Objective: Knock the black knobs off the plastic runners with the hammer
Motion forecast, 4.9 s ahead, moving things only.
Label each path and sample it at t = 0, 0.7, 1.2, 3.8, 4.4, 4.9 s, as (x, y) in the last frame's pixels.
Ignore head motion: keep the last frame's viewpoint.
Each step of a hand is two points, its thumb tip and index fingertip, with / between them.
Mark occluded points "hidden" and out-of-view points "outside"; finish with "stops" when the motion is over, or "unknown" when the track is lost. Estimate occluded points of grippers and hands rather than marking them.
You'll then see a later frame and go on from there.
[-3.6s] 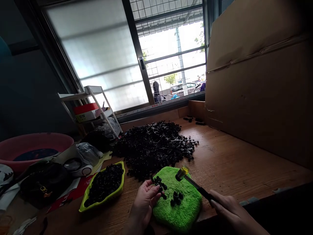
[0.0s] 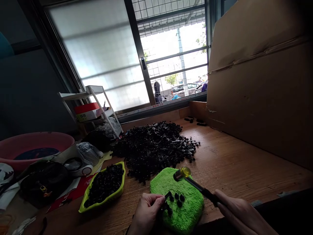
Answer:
small hammer with yellow tip: (197, 186) (193, 186) (191, 179) hidden hidden hidden
right hand: (219, 202)/(214, 209) (214, 203)/(212, 213) (210, 197)/(205, 204) unknown

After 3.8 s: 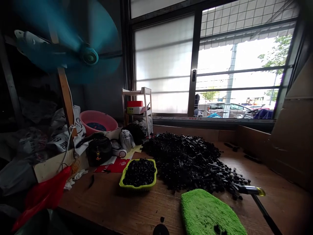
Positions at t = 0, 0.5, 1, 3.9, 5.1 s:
small hammer with yellow tip: hidden hidden hidden (281, 216) (260, 211)
handful of black knobs: hidden hidden hidden (150, 163) (236, 208)

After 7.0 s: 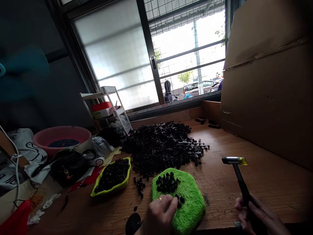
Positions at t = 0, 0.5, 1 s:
small hammer with yellow tip: (229, 180) (239, 178) (237, 177)
left hand: (175, 209)/(182, 201) (157, 205)/(163, 202) (161, 178)/(162, 181)

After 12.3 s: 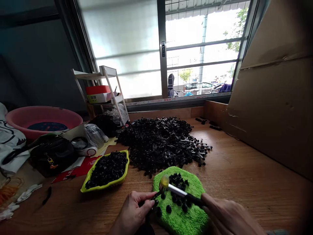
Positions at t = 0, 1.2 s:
small hammer with yellow tip: (182, 193) (208, 184)
black plastic runner: (154, 201) (146, 187)
left hand: (153, 198)/(157, 191) (145, 195)/(141, 188)
right hand: (205, 206)/(203, 213) (233, 208)/(219, 202)

